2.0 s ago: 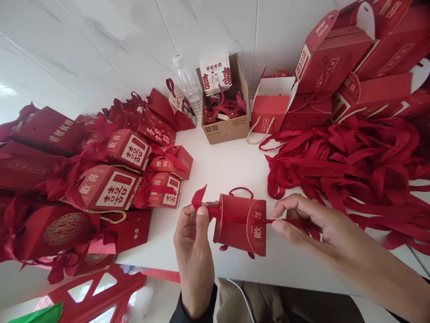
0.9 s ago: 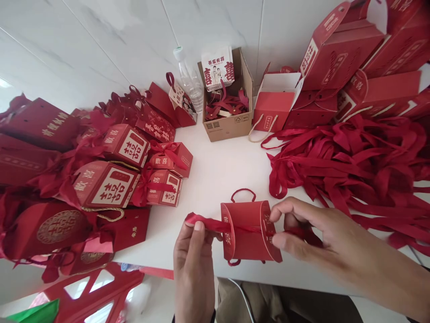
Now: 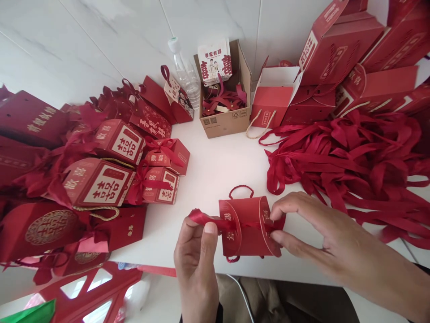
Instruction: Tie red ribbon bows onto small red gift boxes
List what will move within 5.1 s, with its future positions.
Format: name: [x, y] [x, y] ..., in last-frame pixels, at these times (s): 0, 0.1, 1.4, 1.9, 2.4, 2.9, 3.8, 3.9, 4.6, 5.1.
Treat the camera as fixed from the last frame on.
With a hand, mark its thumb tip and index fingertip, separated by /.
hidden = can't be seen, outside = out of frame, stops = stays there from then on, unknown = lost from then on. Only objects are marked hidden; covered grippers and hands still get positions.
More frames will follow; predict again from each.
small red gift box: [248, 227] [248, 227] [251, 229] [255, 229] [255, 230] [261, 236] [258, 238] [259, 238] [264, 239] [263, 237]
red satin ribbon: [224, 224] [224, 224] [231, 228] [236, 223] [247, 216] [246, 205] [231, 208] [232, 208] [243, 201] [238, 197]
left hand: [210, 218]/[207, 218] [210, 217]/[209, 218] [217, 224]/[215, 227] [226, 222]/[230, 224] [247, 224]/[249, 215] [252, 219]/[254, 221] [228, 217]/[233, 211] [232, 218]/[237, 214] [235, 212]/[239, 214] [214, 208]/[218, 211]
right hand: [271, 229]/[272, 225] [272, 226]/[276, 233] [270, 221]/[278, 237] [274, 215]/[278, 231] [269, 218]/[265, 229] [248, 207]/[232, 189] [253, 220]/[254, 228] [253, 221]/[254, 228] [259, 207]/[255, 210] [249, 195]/[247, 189]

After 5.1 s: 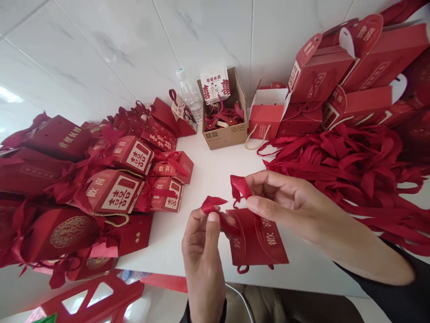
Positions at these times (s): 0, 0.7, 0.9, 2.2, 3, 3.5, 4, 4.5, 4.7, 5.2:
small red gift box: [257, 237] [256, 237] [256, 236] [257, 238] [264, 240] [263, 241] [263, 237] [265, 249] [266, 256] [263, 248]
red satin ribbon: [235, 202] [249, 233] [250, 234] [257, 229] [243, 216] [246, 218] [253, 224] [239, 218] [235, 213] [240, 232]
left hand: [215, 212]/[219, 215] [211, 233]/[202, 238] [203, 235]/[202, 237] [250, 223]/[252, 222] [259, 231]/[262, 214] [240, 218]/[246, 218] [224, 216]/[214, 206] [216, 192]/[213, 181] [216, 183]/[208, 164] [189, 189]/[209, 181]
right hand: [243, 199]/[243, 195] [302, 229]/[306, 218] [313, 230]/[314, 223] [281, 240]/[271, 234] [266, 237]/[268, 228] [261, 240]/[255, 233] [295, 207]/[287, 210] [273, 203]/[258, 192] [267, 196]/[251, 186] [280, 201]/[267, 192]

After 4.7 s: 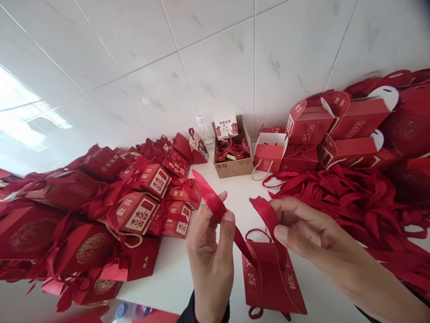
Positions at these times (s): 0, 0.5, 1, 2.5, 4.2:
red satin ribbon: [245, 238] [249, 258] [273, 261] [266, 262] [272, 267]
left hand: [229, 211]/[223, 195] [205, 214]/[221, 208] [235, 244]/[248, 241] [267, 258]/[264, 258] [234, 269]/[240, 270]
right hand: [270, 225]/[258, 215] [281, 231]/[271, 222] [304, 231]/[297, 234] [277, 252]/[272, 257] unknown

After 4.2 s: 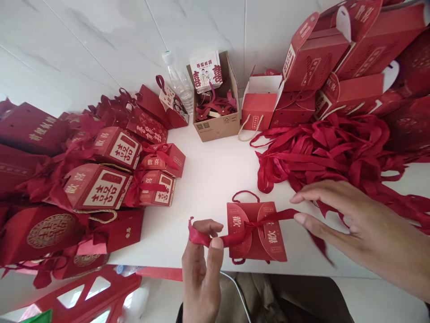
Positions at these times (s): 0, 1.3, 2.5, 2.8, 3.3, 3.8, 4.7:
red satin ribbon: [254, 226] [249, 232] [245, 241] [246, 236] [249, 231] [249, 231] [244, 228]
left hand: [214, 233]/[221, 233] [225, 243]/[224, 222] [250, 236]/[248, 230] [246, 233]/[248, 226] [239, 229]/[243, 227] [236, 233]/[240, 223] [184, 216]/[192, 202]

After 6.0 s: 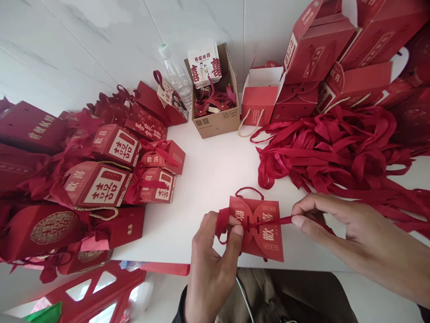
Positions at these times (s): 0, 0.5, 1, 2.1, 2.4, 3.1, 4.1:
left hand: [236, 224]/[239, 230] [235, 219]/[239, 226] [237, 222]/[239, 228] [250, 232]/[254, 236] [245, 232]/[255, 232] [239, 235]/[247, 230] [242, 238]/[249, 224]
right hand: [291, 213]/[293, 221] [270, 210]/[270, 215] [272, 208]/[274, 215] [276, 209]/[270, 211] [276, 215]/[273, 215] [274, 216]/[274, 219] [273, 197]/[273, 192]

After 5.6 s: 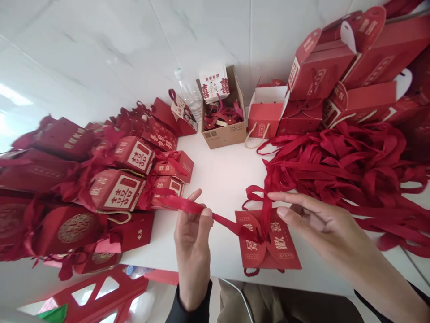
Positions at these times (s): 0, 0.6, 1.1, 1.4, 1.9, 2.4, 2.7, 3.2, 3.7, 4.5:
small red gift box: [267, 240] [265, 240] [266, 241] [265, 242] [269, 246] [269, 246] [267, 246] [267, 246] [266, 246] [269, 254]
red satin ribbon: [252, 231] [256, 232] [256, 232] [255, 231] [261, 234] [259, 231] [259, 232] [257, 232] [257, 230] [243, 207]
left hand: [207, 208]/[199, 193] [224, 232]/[234, 220] [249, 245]/[256, 247] [244, 241]/[251, 241] [249, 245]/[253, 242] [255, 244]/[257, 236] [255, 242]/[258, 236] [251, 240]/[254, 233] [249, 238]/[252, 231] [228, 190]/[228, 195]
right hand: [277, 208]/[268, 197] [267, 209]/[265, 204] [270, 219]/[272, 219] [272, 224]/[272, 219] [281, 226]/[282, 219] [276, 242]/[273, 243] [280, 239]/[275, 240] [282, 241]/[270, 228] [285, 241]/[278, 239] [269, 181]/[258, 173]

